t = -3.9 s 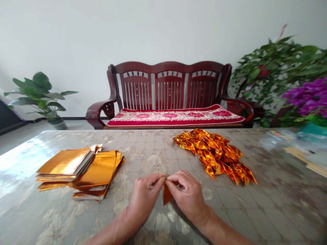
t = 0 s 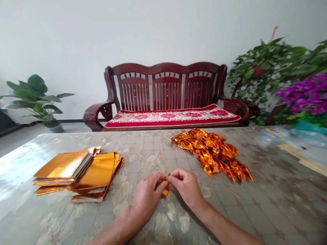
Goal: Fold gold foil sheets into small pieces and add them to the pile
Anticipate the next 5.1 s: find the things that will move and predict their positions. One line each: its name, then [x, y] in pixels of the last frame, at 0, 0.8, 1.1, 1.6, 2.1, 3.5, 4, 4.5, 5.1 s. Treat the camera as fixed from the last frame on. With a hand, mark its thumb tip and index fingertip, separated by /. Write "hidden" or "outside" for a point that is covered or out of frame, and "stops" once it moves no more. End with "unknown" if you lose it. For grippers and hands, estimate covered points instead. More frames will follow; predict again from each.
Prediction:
small folded gold foil piece: [166, 186] [165, 185] [164, 185] [162, 186] [167, 189] [167, 176] stops
left hand: [166, 180]/[167, 185] [163, 178]/[165, 184] [163, 178]/[165, 185] [161, 177]/[163, 186] [165, 181]/[167, 189] [160, 173]/[157, 171] [160, 171]/[157, 172] [158, 172]/[161, 172] [159, 174]/[156, 170]
right hand: [167, 176]/[171, 181] [169, 177]/[166, 178] [170, 178]/[165, 179] [169, 178]/[163, 177] [170, 174]/[171, 180] [173, 169]/[176, 173] [170, 172]/[176, 174] [172, 171]/[177, 173] [171, 172]/[176, 176]

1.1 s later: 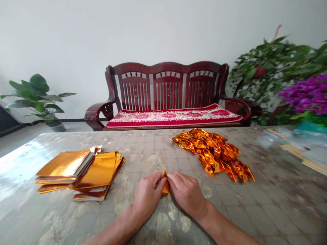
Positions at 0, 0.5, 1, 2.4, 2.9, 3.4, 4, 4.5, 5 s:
small folded gold foil piece: [166, 184] [164, 186] [168, 188] [168, 175] [167, 175] [169, 175] [167, 176] [165, 176] [164, 177]
left hand: [164, 178]/[166, 185] [162, 176]/[164, 186] [167, 180]/[168, 189] [161, 172]/[159, 170] [161, 170]/[158, 171] [160, 172]/[162, 171] [161, 173]/[157, 170] [162, 173]/[156, 174] [159, 173]/[154, 176]
right hand: [171, 178]/[166, 178] [170, 178]/[164, 177] [171, 173]/[173, 180] [174, 169]/[177, 173] [171, 171]/[177, 174] [174, 171]/[178, 173] [172, 172]/[177, 175] [171, 174]/[174, 178] [171, 175]/[172, 178]

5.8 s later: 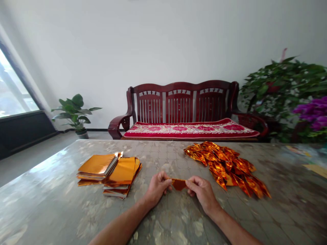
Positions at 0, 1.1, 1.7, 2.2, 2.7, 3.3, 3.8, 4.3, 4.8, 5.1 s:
small folded gold foil piece: [178, 184] [181, 184] [180, 187] [179, 187] [179, 187] [178, 186] [179, 187] [179, 188] [180, 189] [181, 190]
left hand: [173, 180]/[169, 182] [172, 185]/[172, 186] [172, 184]/[176, 187] [171, 184]/[177, 186] [172, 184]/[177, 187] [173, 186]/[175, 190] [175, 188]/[178, 191] [176, 188]/[181, 188] [176, 188]/[181, 188] [177, 190]/[180, 193]
right hand: [185, 180]/[188, 188] [190, 181]/[192, 179] [189, 188]/[186, 191] [189, 188]/[185, 190] [188, 188]/[185, 189] [188, 189]/[182, 189] [186, 191]/[181, 191] [186, 190]/[179, 189] [187, 190]/[178, 188] [185, 192]/[179, 191]

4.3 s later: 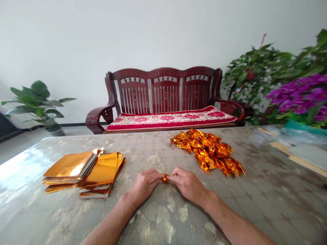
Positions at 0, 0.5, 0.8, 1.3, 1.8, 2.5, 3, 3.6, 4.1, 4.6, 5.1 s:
small folded gold foil piece: [165, 178] [166, 179] [166, 180] [167, 179] [167, 181] [167, 183] [168, 185] [167, 183] [167, 179] stops
left hand: [162, 178]/[167, 178] [162, 178]/[167, 177] [163, 180]/[166, 183] [163, 179]/[165, 182] [165, 179]/[166, 184] [166, 182]/[166, 186] [166, 182]/[167, 187] [164, 182]/[166, 185] [163, 179]/[164, 179] [164, 179]/[166, 180] [164, 180]/[168, 182]
right hand: [172, 180]/[165, 179] [173, 179]/[164, 179] [171, 182]/[165, 181] [170, 180]/[166, 183] [170, 181]/[167, 185] [170, 182]/[168, 187] [170, 182]/[168, 188] [170, 181]/[165, 185] [170, 181]/[167, 179] stops

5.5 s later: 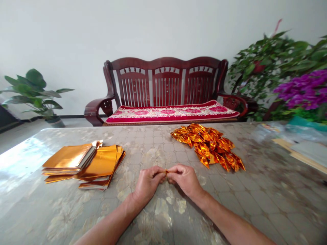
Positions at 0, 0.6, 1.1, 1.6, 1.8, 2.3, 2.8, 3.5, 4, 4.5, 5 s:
left hand: [164, 173]/[167, 176] [162, 171]/[164, 176] [164, 172]/[165, 179] [164, 175]/[162, 182] [165, 177]/[162, 186] [161, 172]/[164, 175] [160, 171]/[163, 174] stops
right hand: [167, 174]/[166, 174] [170, 174]/[167, 172] [170, 173]/[168, 173] [169, 177]/[167, 178] [169, 178]/[168, 180] [170, 173]/[167, 173] [173, 174]/[169, 168] [172, 173]/[167, 175] [173, 175]/[169, 176] [173, 174]/[170, 174] [173, 173]/[169, 173]

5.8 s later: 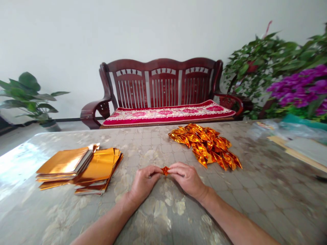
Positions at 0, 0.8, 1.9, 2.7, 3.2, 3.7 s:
left hand: [159, 173]/[163, 173] [161, 174]/[164, 174] [159, 170]/[163, 172] [156, 170]/[160, 171] [156, 170]/[160, 172] [158, 165]/[157, 175]

